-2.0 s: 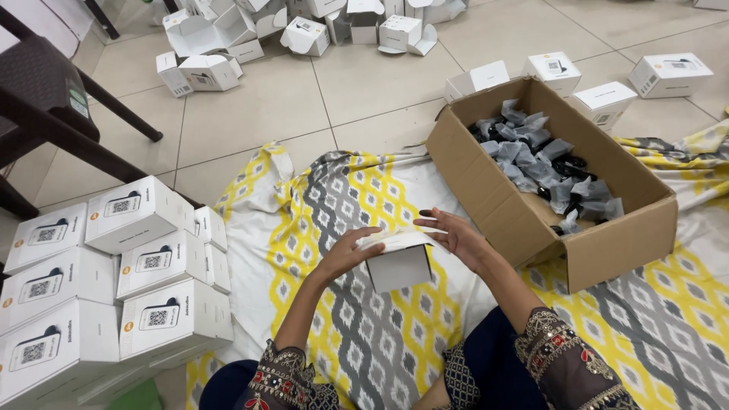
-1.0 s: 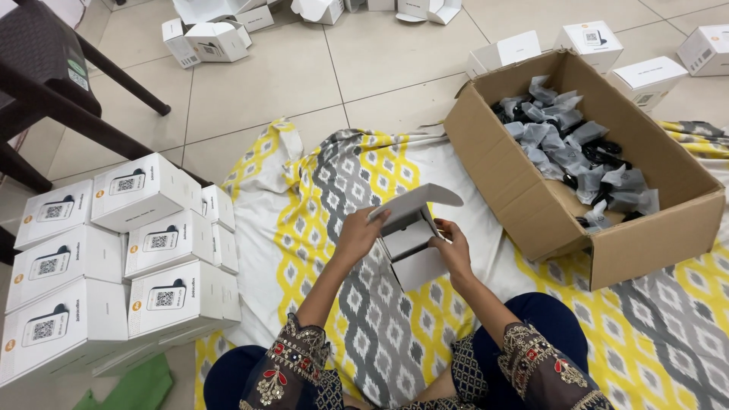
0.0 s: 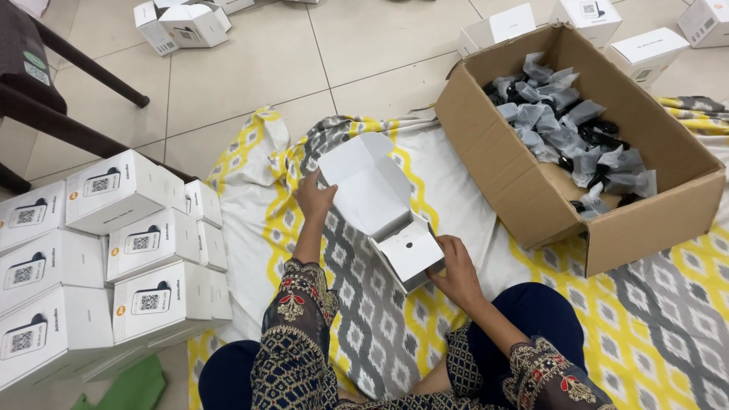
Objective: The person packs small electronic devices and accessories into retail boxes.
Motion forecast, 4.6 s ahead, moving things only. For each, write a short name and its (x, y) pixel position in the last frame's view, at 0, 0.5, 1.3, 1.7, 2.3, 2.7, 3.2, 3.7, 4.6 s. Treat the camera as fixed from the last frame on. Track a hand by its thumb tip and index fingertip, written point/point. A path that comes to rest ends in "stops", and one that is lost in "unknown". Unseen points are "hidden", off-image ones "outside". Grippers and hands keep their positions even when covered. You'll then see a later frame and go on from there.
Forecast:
white retail box with QR print: (404, 245) (401, 253) (400, 246) (399, 251) (400, 248) (390, 221) (390, 221) (390, 221) (401, 252)
left hand: (339, 185)/(317, 168) (410, 281)/(420, 228) (404, 258)/(402, 215) (412, 280)/(407, 223) (408, 266)/(396, 226) (519, 168)/(514, 152) (503, 127)/(508, 105) (525, 143)/(536, 127) (405, 274)/(398, 253)
right hand: (428, 272)/(437, 233) (430, 274)/(440, 245) (410, 290)/(412, 267) (416, 291)/(419, 282) (423, 289)/(420, 276) (548, 168)/(542, 158) (529, 154)/(518, 138) (534, 190)/(531, 178) (432, 272)/(430, 263)

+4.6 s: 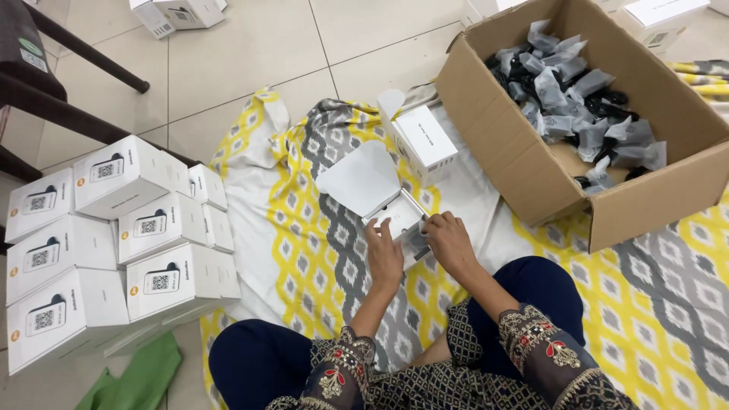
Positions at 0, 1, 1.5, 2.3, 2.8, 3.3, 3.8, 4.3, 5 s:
white retail box with QR print: (396, 222) (391, 199) (391, 199) (391, 199) (391, 199) (406, 221) (408, 221) (416, 220) (424, 224)
coiled black cable: hidden hidden hidden (484, 152) (403, 231) (407, 248) stops
left hand: (401, 244)/(393, 222) (533, 93)/(544, 76) (543, 124)/(532, 126) (448, 181)/(446, 165) (398, 242)/(392, 232) (378, 223)/(363, 206) (358, 215)/(367, 200) (368, 216)/(377, 202) (376, 229)/(382, 224)
right hand: (427, 240)/(424, 232) (574, 94)/(568, 83) (544, 136)/(542, 133) (474, 167)/(476, 147) (411, 236)/(417, 218) (419, 172)/(421, 181) (447, 162)/(425, 175) (433, 181)/(429, 177) (442, 193)/(433, 184)

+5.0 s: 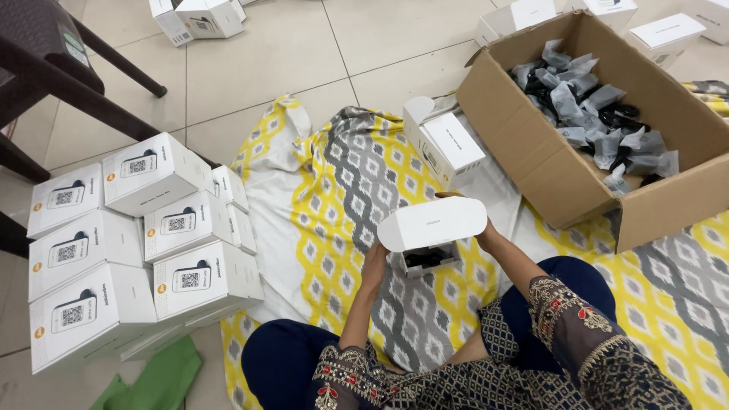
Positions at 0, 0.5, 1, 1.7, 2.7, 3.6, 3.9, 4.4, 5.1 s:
white retail box with QR print: (431, 237) (422, 241) (422, 235) (411, 245) (416, 222) (417, 226) (417, 224) (416, 226) (280, 216)
left hand: (382, 242)/(387, 237) (364, 230)/(367, 218) (387, 215)/(384, 209) (397, 267)/(378, 245) (385, 213)/(379, 213) (390, 222)/(382, 194) (403, 241)/(401, 217) (377, 214)/(377, 214) (251, 243)/(240, 221)
right hand: (449, 206)/(439, 198) (444, 213)/(436, 200) (461, 186)/(445, 187) (432, 257)/(433, 230) (444, 207)/(446, 221) (442, 241)/(447, 185) (437, 251)/(424, 213) (448, 205)/(447, 210) (292, 230)/(309, 184)

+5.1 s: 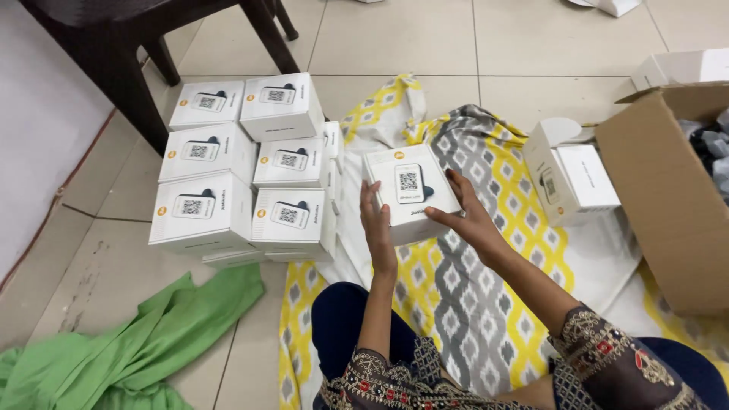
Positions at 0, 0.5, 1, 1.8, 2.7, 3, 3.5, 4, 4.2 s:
white retail box with QR print: (410, 191) (277, 154) (278, 157) (270, 156) stops
white retail box with QR print: (575, 180) (575, 180) (575, 180) (579, 179) (538, 281) (518, 277) (510, 279) (509, 278) (520, 275)
left hand: (385, 208)/(378, 183) (295, 187)/(272, 185) (316, 192)/(295, 182) (553, 211)/(537, 197) (500, 232)/(512, 236) (488, 250)/(468, 222) (493, 258)/(479, 238) (494, 283)/(469, 269) (501, 275)/(482, 266)
right hand: (427, 210)/(451, 172) (295, 177)/(299, 137) (297, 168)/(294, 144) (586, 196)/(635, 179) (469, 282)/(480, 264) (552, 276)/(565, 261) (531, 284)/(552, 273) (528, 291)/(539, 300) (553, 282)/(556, 292)

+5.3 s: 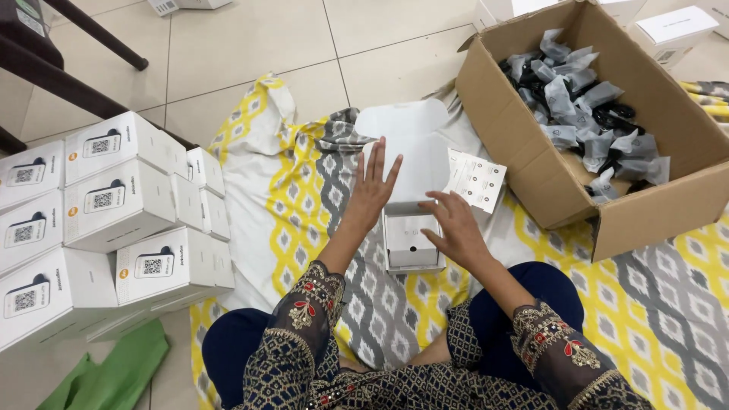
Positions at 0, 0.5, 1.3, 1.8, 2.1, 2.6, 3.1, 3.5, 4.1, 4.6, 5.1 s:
white retail box with QR print: (412, 231) (418, 235) (420, 231) (420, 229) (414, 226) (416, 229) (416, 229) (414, 226) (415, 224) (413, 213) (413, 213)
left hand: (366, 189)/(399, 152) (404, 263)/(409, 213) (409, 264)/(415, 206) (409, 240)/(410, 201) (403, 231)/(404, 199) (406, 239)/(403, 203) (404, 237)/(405, 201) (406, 236)/(394, 193) (401, 233)/(395, 187) (427, 170)/(414, 158) (554, 108)/(561, 93)
right hand: (425, 227)/(428, 194) (448, 237)/(423, 211) (436, 220)/(438, 198) (434, 230)/(443, 225) (429, 253)/(425, 235) (433, 257)/(424, 249) (433, 257)/(427, 252) (431, 256)/(426, 251) (428, 251)/(421, 245) (456, 190)/(448, 182) (569, 115)/(567, 105)

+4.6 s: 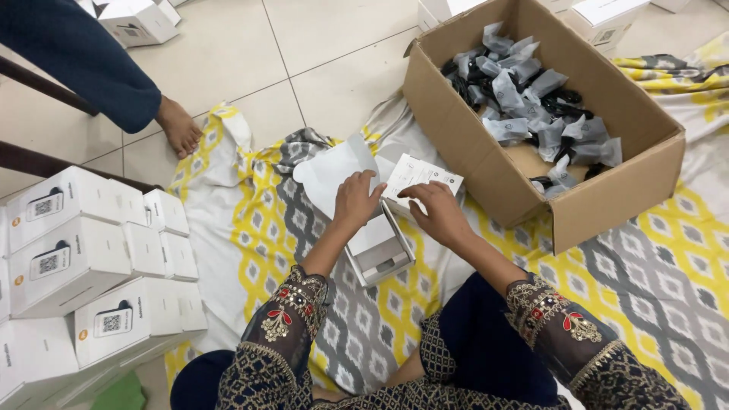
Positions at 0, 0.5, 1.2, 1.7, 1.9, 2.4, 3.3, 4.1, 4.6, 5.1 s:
white retail box with QR print: (376, 239) (376, 239) (376, 239) (376, 239) (376, 239) (376, 239) (372, 229) (348, 235) stops
white retail box with QR print: (424, 182) (424, 182) (424, 182) (424, 182) (424, 182) (424, 182) (424, 182) (424, 182) (432, 178) (432, 150)
plastic-wrapped adapter: hidden hidden hidden (415, 172) (387, 223) (386, 246) (385, 249) (352, 247) stops
left hand: (385, 186)/(372, 174) (499, 110)/(504, 95) (500, 130)/(501, 113) (411, 173)/(406, 162) (386, 224)/(379, 213) (383, 249)/(383, 238) (374, 248)/(376, 227) (334, 242)/(313, 218) (423, 211)/(414, 188) (424, 171)/(413, 148)
right hand: (410, 204)/(402, 197) (513, 116)/(510, 106) (514, 122)/(517, 111) (416, 185)/(421, 154) (388, 237)/(388, 212) (400, 249)/(393, 236) (402, 251)/(394, 240) (375, 239)/(375, 222) (441, 215)/(429, 194) (434, 180)/(431, 158)

